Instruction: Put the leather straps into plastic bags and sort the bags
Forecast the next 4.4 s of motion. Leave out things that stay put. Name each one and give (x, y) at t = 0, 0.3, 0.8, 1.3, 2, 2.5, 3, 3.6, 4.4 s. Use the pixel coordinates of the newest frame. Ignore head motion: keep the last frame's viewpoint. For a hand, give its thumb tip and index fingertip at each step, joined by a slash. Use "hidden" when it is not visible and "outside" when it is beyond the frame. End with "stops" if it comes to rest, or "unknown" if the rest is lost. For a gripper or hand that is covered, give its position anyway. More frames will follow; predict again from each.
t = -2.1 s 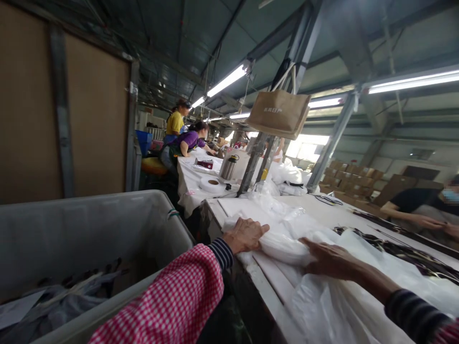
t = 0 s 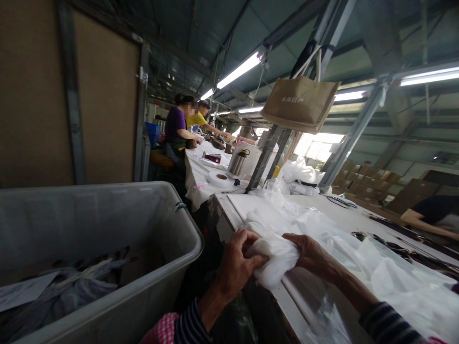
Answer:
bundle of translucent white plastic bags: (276, 256) (279, 262) (280, 264) (276, 252) (262, 251) (268, 248) (278, 262) (276, 266) (285, 271)
left hand: (265, 257)/(260, 243) (267, 266)/(259, 255) (291, 293)/(270, 256) (279, 251)/(266, 237) (263, 237)/(261, 244) (256, 262)/(262, 242) (251, 265)/(266, 261) (246, 267)/(262, 258) (254, 265)/(263, 267)
right hand: (288, 262)/(280, 251) (290, 263)/(280, 252) (291, 264)/(283, 255) (286, 265)/(276, 242) (279, 261)/(270, 238) (278, 260)/(270, 233) (262, 243)/(260, 230) (265, 247)/(263, 245) (267, 243)/(256, 236)

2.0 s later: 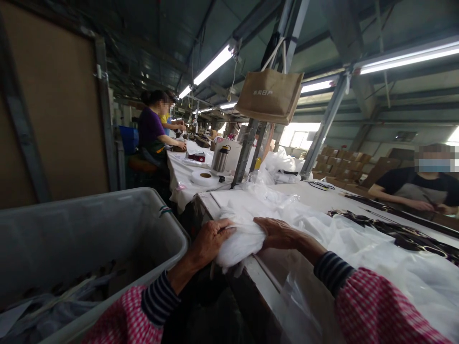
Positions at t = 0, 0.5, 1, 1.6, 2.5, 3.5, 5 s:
bundle of translucent white plastic bags: (242, 242) (248, 238) (255, 250) (253, 254) (260, 257) (265, 259) (271, 277)
left hand: (238, 229)/(239, 235) (236, 254)/(241, 233) (231, 257)/(244, 251) (226, 260)/(240, 249) (233, 257)/(240, 257) (228, 253)/(223, 226) unknown
right hand: (258, 249)/(251, 229) (258, 248)/(252, 224) (240, 235)/(240, 223) (243, 238)/(242, 237) (242, 234)/(233, 229) (246, 236)/(253, 248) (238, 231)/(241, 233)

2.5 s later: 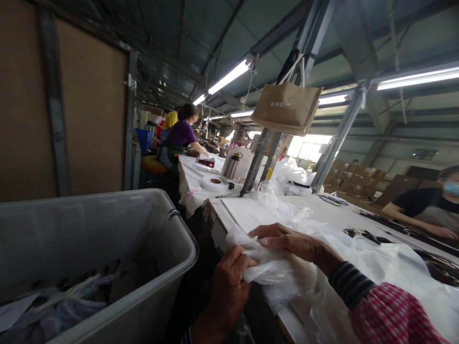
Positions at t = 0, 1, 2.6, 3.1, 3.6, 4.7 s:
bundle of translucent white plastic bags: (280, 274) (285, 277) (293, 298) (288, 307) (291, 310) (309, 311)
left hand: (249, 270)/(257, 271) (243, 265)/(239, 235) unknown
right hand: (261, 246)/(249, 240) (265, 249)/(271, 263) (255, 242)/(258, 245) (263, 266)/(254, 271) (257, 267)/(249, 273) (287, 253)/(278, 240)

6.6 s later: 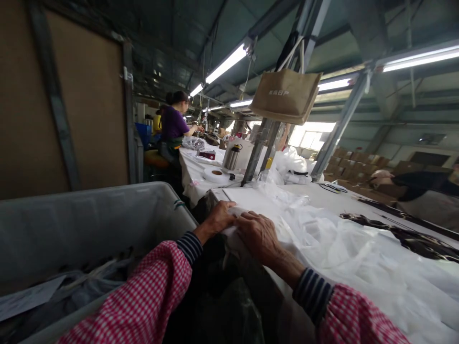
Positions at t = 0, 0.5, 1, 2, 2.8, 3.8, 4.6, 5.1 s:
bundle of translucent white plastic bags: (287, 250) (285, 245) (286, 241) (269, 252) (330, 268) (303, 261) (288, 236) (303, 243)
left hand: (242, 220)/(240, 217) (243, 219)/(239, 219) (237, 226)/(243, 218) (243, 236)/(241, 219) (249, 198)/(243, 192) (220, 211)/(216, 207) (225, 203)/(219, 200) (231, 206)/(225, 205)
right hand: (240, 227)/(237, 232) (242, 221)/(240, 226) (243, 227)/(239, 226) (243, 219)/(241, 226) outside (326, 223)/(324, 217) unknown

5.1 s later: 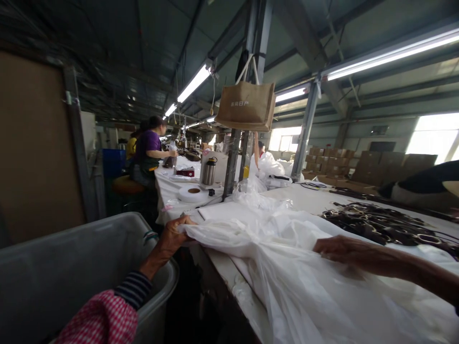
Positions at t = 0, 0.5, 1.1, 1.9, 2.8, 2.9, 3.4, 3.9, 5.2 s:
bundle of translucent white plastic bags: (283, 263) (286, 266) (272, 263) (262, 253) (261, 258) (262, 258) (259, 253) (248, 248) (258, 259)
left hand: (200, 232)/(193, 232) (201, 233)/(196, 231) (196, 236)/(192, 235) (203, 226)/(199, 227) (200, 226)/(197, 227) (201, 227)/(197, 227) (202, 226)/(197, 227) (195, 218)/(187, 219) (185, 234)/(178, 235)

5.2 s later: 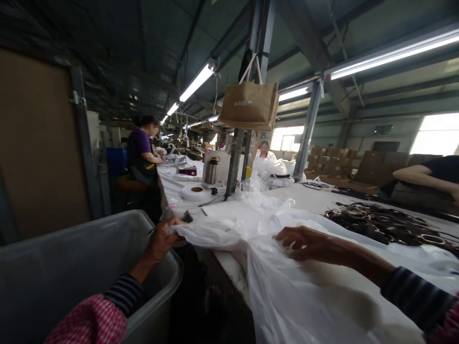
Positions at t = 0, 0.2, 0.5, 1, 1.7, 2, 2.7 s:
bundle of translucent white plastic bags: (262, 256) (264, 256) (269, 255) (268, 254) (247, 251) (238, 250) (221, 231)
left hand: (190, 231)/(183, 232) (189, 230)/(184, 232) (190, 231)/(185, 231) (190, 219)/(184, 219) (193, 222)/(188, 228) (192, 227)/(187, 232) (188, 238)/(189, 219)
right hand: (294, 260)/(279, 244) (293, 256)/(280, 244) (293, 239)/(299, 247) (294, 234)/(289, 233) (261, 257)/(256, 261) (254, 246)/(246, 250) (226, 242)/(228, 241)

